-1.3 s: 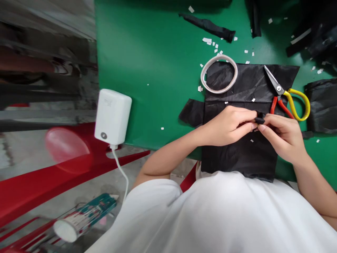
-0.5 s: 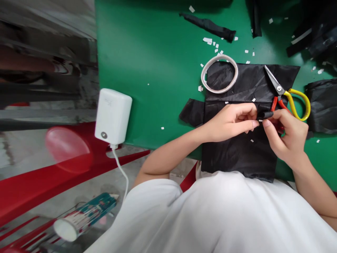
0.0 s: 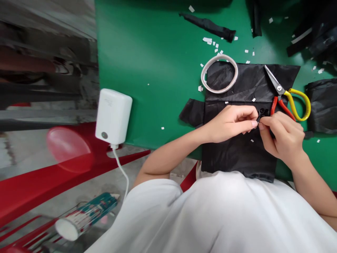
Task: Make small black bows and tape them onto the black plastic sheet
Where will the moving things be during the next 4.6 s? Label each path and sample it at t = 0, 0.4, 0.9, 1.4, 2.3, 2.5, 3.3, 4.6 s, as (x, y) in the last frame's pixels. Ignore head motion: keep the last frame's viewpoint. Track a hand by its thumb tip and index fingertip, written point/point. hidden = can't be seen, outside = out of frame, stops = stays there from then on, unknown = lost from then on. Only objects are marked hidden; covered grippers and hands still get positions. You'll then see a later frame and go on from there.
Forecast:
small black bow: (261, 116) (261, 117) (261, 118) (263, 118) (253, 95) (249, 88) (253, 94) (259, 113)
small black ribbon piece: hidden hidden hidden hidden (252, 130) (252, 130) (252, 126) (257, 125)
left hand: (262, 126)/(251, 128) (260, 127)/(253, 130) (260, 129)/(252, 131) (262, 130)/(253, 132) (253, 104)/(240, 108) (248, 97)/(236, 103) (250, 102)/(240, 107) (254, 119)/(247, 122)
right hand: (261, 124)/(259, 127) (261, 126)/(257, 130) (261, 127)/(258, 132) (262, 129)/(260, 135) (262, 126)/(263, 134) (263, 125)/(262, 131) (253, 121)/(253, 121) (264, 122)/(260, 125)

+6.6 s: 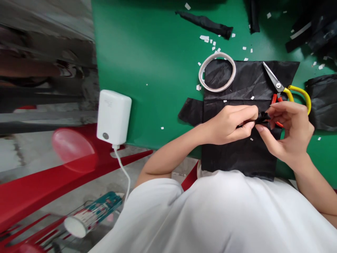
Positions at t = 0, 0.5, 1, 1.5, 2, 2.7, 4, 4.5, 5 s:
white tape roll: (217, 72) (217, 72) (217, 72) (217, 72) (217, 72) (217, 72) (219, 70) (230, 59) (247, 69)
red and yellow scissors: (283, 90) (283, 90) (283, 90) (283, 90) (283, 90) (283, 90) (285, 90) (279, 98) (278, 103)
small black bow: (262, 117) (261, 126) (264, 122) (265, 120) (267, 124) (266, 118) (257, 108) stops
left hand: (251, 123)/(244, 127) (259, 126)/(245, 130) (263, 122)/(254, 128) (261, 117)/(252, 126) (257, 121)/(255, 124) (257, 121)/(253, 120) (225, 90)/(230, 76) (231, 83)/(242, 70) (246, 99)/(247, 82)
right hand: (255, 128)/(269, 107) (256, 133)/(257, 121) (259, 126)/(262, 118) (253, 135)/(265, 107) (268, 136)/(268, 111) (265, 132)/(266, 112) (281, 109)/(289, 92) (273, 110)/(286, 100) (266, 114)/(282, 104)

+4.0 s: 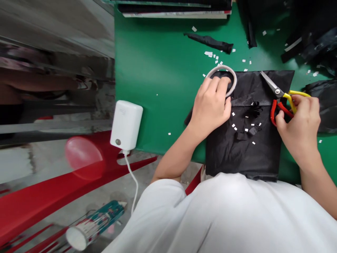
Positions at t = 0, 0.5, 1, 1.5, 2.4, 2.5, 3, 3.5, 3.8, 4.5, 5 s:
white tape roll: (221, 81) (232, 72) (247, 79) (252, 84) (254, 87) (254, 87) (253, 88) (249, 79) (245, 76) (220, 81) (220, 81)
red and yellow scissors: (283, 96) (277, 103) (276, 107) (274, 108) (274, 108) (275, 108) (275, 109) (276, 109) (276, 108) (286, 94) (287, 94)
small black bow: (254, 110) (254, 110) (254, 110) (254, 110) (254, 110) (254, 110) (254, 110) (254, 110) (254, 110) (254, 110) (268, 110)
left hand: (227, 97)/(231, 85) (232, 91)/(242, 80) (246, 105)/(246, 90) (249, 111)/(250, 96) (252, 112)/(251, 101) (251, 112)/(251, 101) (249, 111)/(251, 102) (245, 105)/(252, 104) (238, 100)/(249, 102) (249, 113)/(252, 105) (252, 113)/(256, 109)
right hand: (280, 112)/(286, 97) (273, 114)/(284, 105) (266, 118)/(280, 108) (271, 115)/(279, 106) (275, 114)/(278, 109) (276, 114)/(279, 109) (278, 114)/(279, 112) (277, 115)/(280, 112) (279, 113)/(280, 112) (284, 108)/(289, 95) (269, 119)/(277, 95)

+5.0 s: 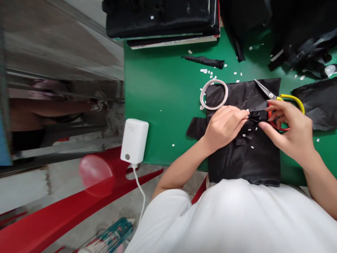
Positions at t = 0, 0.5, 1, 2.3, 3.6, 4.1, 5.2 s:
small black bow: (258, 116) (258, 121) (258, 121) (255, 125) (255, 125) (254, 120) (251, 120)
left hand: (246, 119)/(248, 116) (252, 129)/(253, 126) (247, 122)/(248, 123) (248, 127)/(244, 121) (251, 132)/(245, 122) (253, 132)/(243, 122) (247, 129)/(240, 121)
right hand: (262, 123)/(266, 101) (252, 130)/(254, 117) (255, 127)/(257, 117) (253, 131)/(252, 122) (254, 130)/(259, 116) (255, 126)/(263, 117) (257, 129)/(257, 126)

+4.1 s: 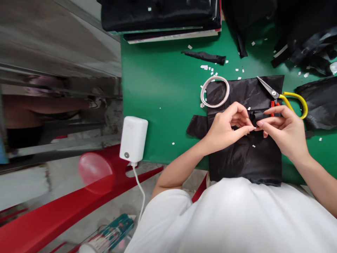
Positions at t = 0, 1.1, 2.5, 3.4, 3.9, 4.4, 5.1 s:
small black bow: (257, 118) (253, 118) (254, 118) (257, 122) (254, 127) (253, 131) (256, 126)
left hand: (255, 130)/(245, 120) (249, 127)/(242, 119) (254, 129)/(248, 116) (256, 130)/(251, 120) (255, 135)/(252, 127) (255, 129)/(252, 124) (259, 126)/(250, 131)
right hand: (257, 124)/(266, 115) (259, 127)/(260, 125) (258, 128)/(265, 125) (256, 130)/(266, 117) (255, 131)/(256, 129) (253, 129)/(255, 130) (257, 126)/(259, 126)

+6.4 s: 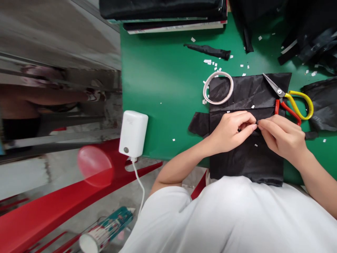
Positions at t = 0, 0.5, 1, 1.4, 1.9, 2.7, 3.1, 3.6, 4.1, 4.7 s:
small black bow: (258, 126) (258, 129) (258, 132) (249, 114) (247, 106) (254, 115) (254, 118) (255, 119) (255, 121) (257, 117)
small black ribbon piece: hidden hidden hidden (252, 134) (251, 138) (265, 121) (263, 120) (262, 123) (262, 125) (274, 127)
left hand: (256, 126)/(252, 132) (260, 129)/(252, 134) (264, 132)/(252, 135) (255, 112)/(242, 117) (249, 107)/(242, 111) (257, 118)/(248, 120) (261, 120)/(246, 122) (262, 123)/(247, 125) (261, 125)/(247, 125) (257, 122)/(253, 124)
right hand: (262, 128)/(255, 129) (263, 128)/(259, 131) (262, 127)/(260, 131) (274, 118)/(270, 119) (252, 140)/(254, 134) (270, 125)/(265, 121) (266, 125)/(264, 122) (265, 121)/(262, 118) (264, 122)/(262, 119) (274, 126)/(277, 127)

